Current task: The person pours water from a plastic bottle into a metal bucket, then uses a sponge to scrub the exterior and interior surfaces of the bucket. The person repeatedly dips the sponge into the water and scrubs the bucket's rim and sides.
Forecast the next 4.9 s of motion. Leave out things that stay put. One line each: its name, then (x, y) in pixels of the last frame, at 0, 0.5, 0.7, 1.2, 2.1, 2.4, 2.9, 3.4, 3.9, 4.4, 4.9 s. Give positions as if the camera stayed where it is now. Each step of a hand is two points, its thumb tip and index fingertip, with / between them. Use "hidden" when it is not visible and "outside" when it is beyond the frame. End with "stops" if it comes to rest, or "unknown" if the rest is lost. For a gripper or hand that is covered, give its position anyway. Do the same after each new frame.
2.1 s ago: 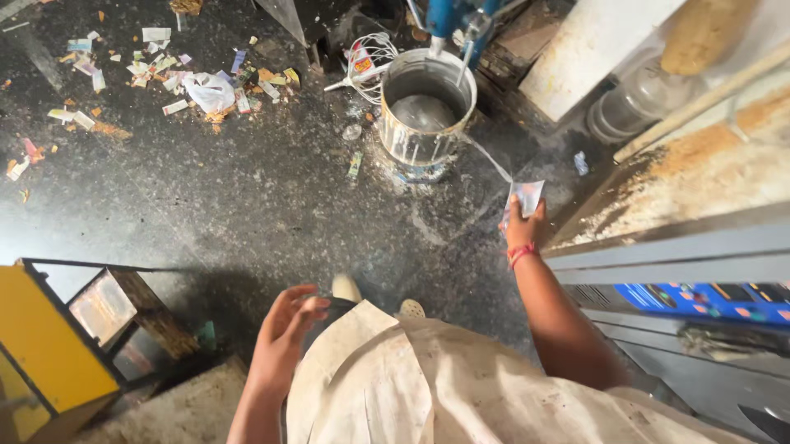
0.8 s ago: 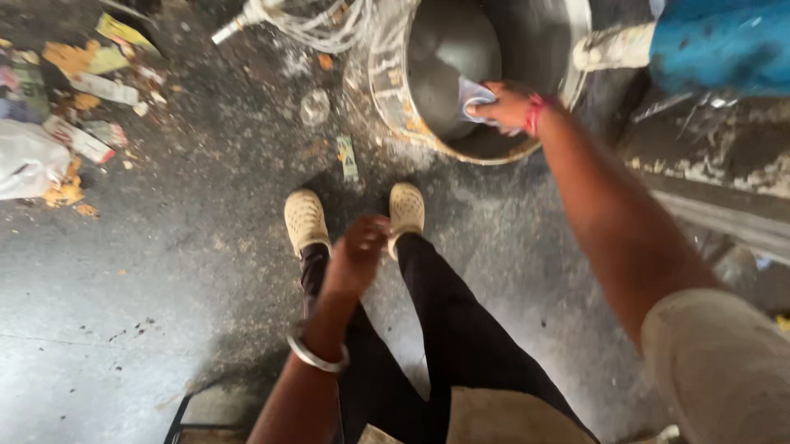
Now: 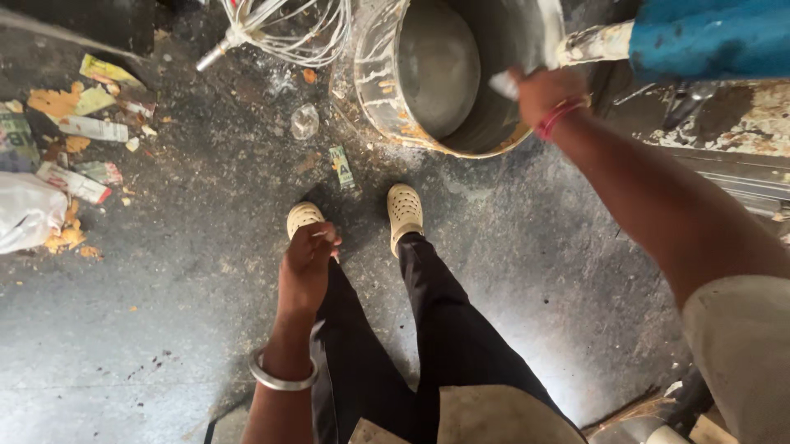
small clear plastic water pouch: (504, 84) (506, 137) (501, 84) (507, 81) (577, 169) (658, 259) (638, 393) (567, 437) (539, 433) outside outside
left hand: (330, 237)/(332, 228) (349, 238)/(342, 226) (360, 234)/(352, 225) (376, 220)/(367, 208) (376, 249)/(366, 228) (384, 264)/(381, 243) (474, 375)/(477, 357) outside outside outside outside
right hand: (515, 85)/(506, 60) (514, 131)/(491, 114) (518, 105)/(490, 91) (528, 110)/(502, 101) (594, 157)/(596, 135) (684, 253)/(668, 231) (675, 394)/(666, 372) (564, 424)/(569, 418) (542, 421)/(550, 414) (525, 439)/(538, 425) outside/(524, 443)

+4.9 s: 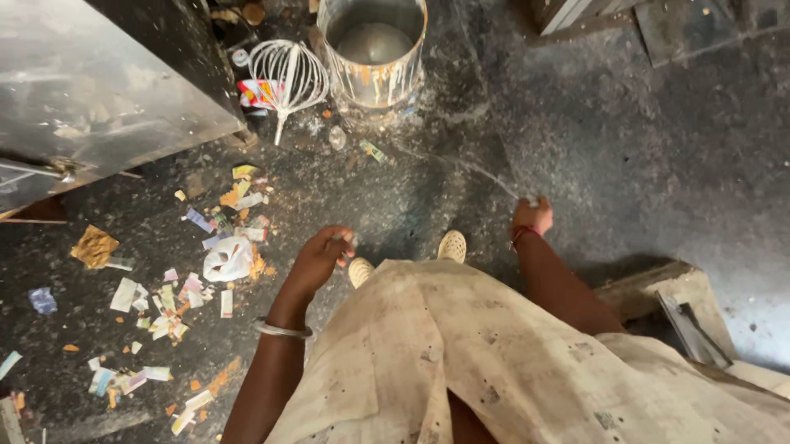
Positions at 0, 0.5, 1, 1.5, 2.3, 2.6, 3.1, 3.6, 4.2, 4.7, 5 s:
small clear plastic water pouch: (528, 202) (584, 161) (618, 69) outside outside outside outside outside outside hidden hidden
left hand: (344, 241)/(352, 235) (391, 201)/(393, 197) (421, 167)/(422, 169) (474, 3)/(471, 17) (521, 23)/(509, 29) (547, 67)/(537, 78) (499, 120)/(491, 127) (444, 130)/(439, 128) (359, 163)/(354, 157) (249, 165)/(255, 167) (257, 210)/(263, 212)
right hand: (517, 188)/(536, 183) (570, 146)/(580, 145) (615, 54)/(619, 58) outside outside outside outside outside outside outside outside

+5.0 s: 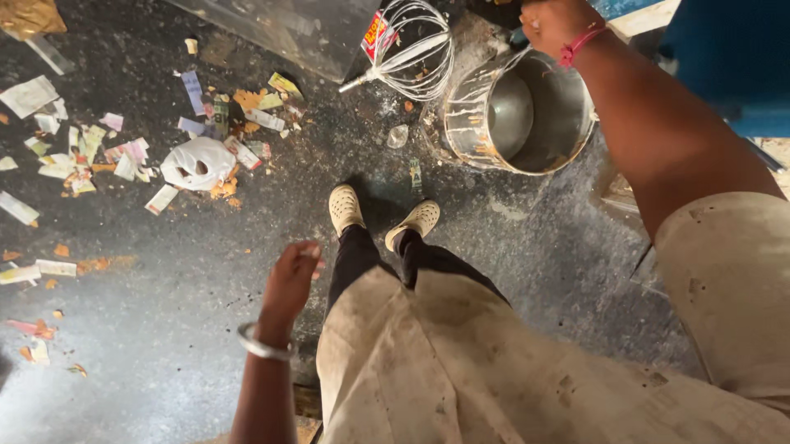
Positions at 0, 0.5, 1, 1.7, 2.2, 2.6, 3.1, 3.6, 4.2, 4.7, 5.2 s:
small clear plastic water pouch: hidden hidden hidden hidden hidden (570, 316) (574, 241) (579, 139) (359, 115) (277, 221) (277, 221)
left hand: (318, 251)/(318, 245) (364, 214)/(365, 209) (425, 217)/(421, 210) (395, 222)/(392, 218) (406, 226)/(407, 219) (428, 204)/(430, 197) (554, 280)/(540, 274) (357, 231)/(361, 209) (309, 166)/(307, 151) outside unknown
right hand: (496, 15)/(511, 13) (467, 58)/(477, 58) (455, 123)/(459, 120) (470, 87)/(469, 82) (552, 241)/(569, 215) (575, 305)/(579, 292) (560, 304)/(566, 294) (590, 135)/(585, 112) (428, 81)/(460, 15) (582, 222)/(593, 215) (517, 297)/(576, 304)

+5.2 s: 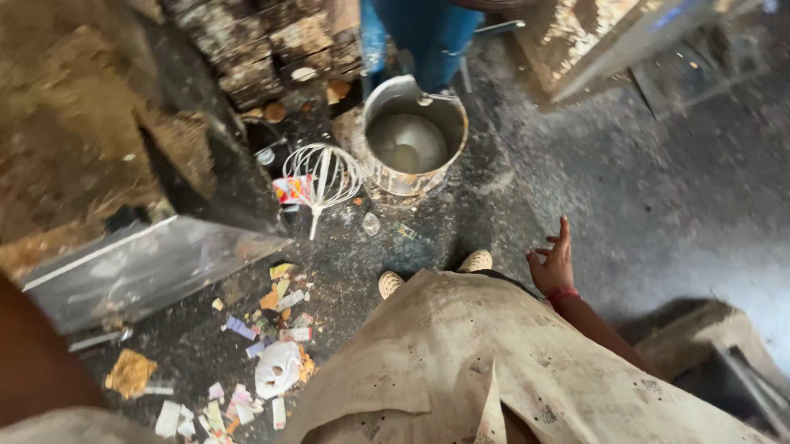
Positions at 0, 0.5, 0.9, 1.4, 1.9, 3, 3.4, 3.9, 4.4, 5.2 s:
stained cream rectangular scraper: (200, 180) (393, 193) (513, 201) (502, 225) (470, 174) (456, 155) (456, 147) (462, 143) (428, 114) (438, 127)
right hand: (526, 249)/(567, 211) (550, 258)/(563, 239) (504, 218)/(486, 215) (503, 233)/(496, 229) (467, 168)/(464, 163) (453, 151)/(458, 140) (451, 144)/(455, 132) (456, 129)/(461, 120) (437, 117)/(429, 115) (443, 127)/(435, 124)

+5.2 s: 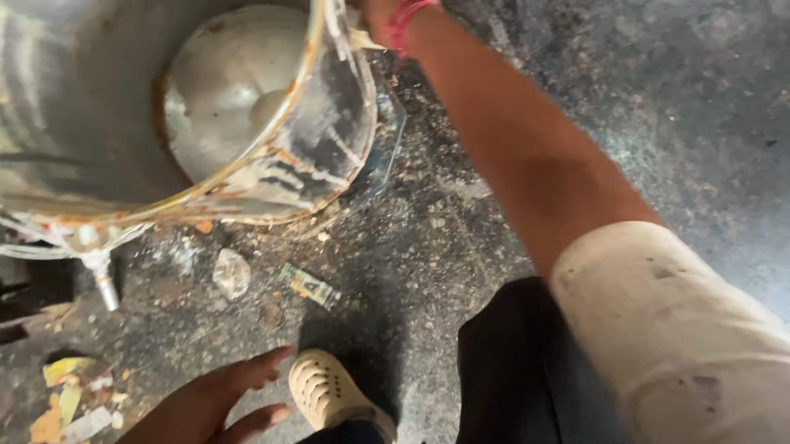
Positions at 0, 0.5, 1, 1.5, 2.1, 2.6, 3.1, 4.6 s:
stained cream rectangular scraper: (363, 37) (406, 41) (393, 177) (395, 175) (393, 181) (422, 135) (403, 168) (377, 202)
left hand: (269, 416)/(283, 351) (308, 412)/(322, 334) (306, 372)/(311, 299) (314, 393)/(322, 296) (325, 387)/(331, 287) (294, 391)/(299, 291) (310, 348)/(313, 270) (328, 399)/(329, 298)
right hand: (372, 34)/(355, 29) (389, 38)/(384, 26) (379, 136)/(386, 125) (384, 156)/(393, 122) (382, 166)/(384, 140) (414, 126)/(410, 117) (392, 150)/(397, 131) (365, 181)/(366, 161)

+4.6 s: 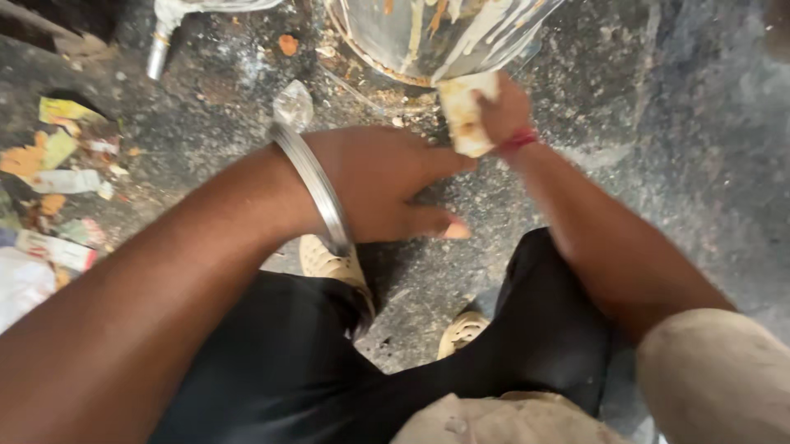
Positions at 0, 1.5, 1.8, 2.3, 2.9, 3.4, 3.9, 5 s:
stained cream rectangular scraper: (468, 112) (523, 109) (457, 115) (418, 118) (426, 144) (499, 84) (445, 91) (457, 95)
left hand: (450, 228)/(464, 152) (433, 204)/(435, 162) (334, 188)/(325, 162) (314, 181)/(308, 162) (324, 181)/(318, 168) (331, 175)/(325, 156) (335, 183)/(328, 163) (328, 179)/(322, 161)
right hand: (471, 86)/(482, 67) (519, 77)/(530, 67) (469, 79)/(480, 69) (439, 92)/(452, 83) (429, 112)/(440, 104) (516, 94)/(494, 76) (471, 96)/(454, 80) (467, 95)/(464, 81)

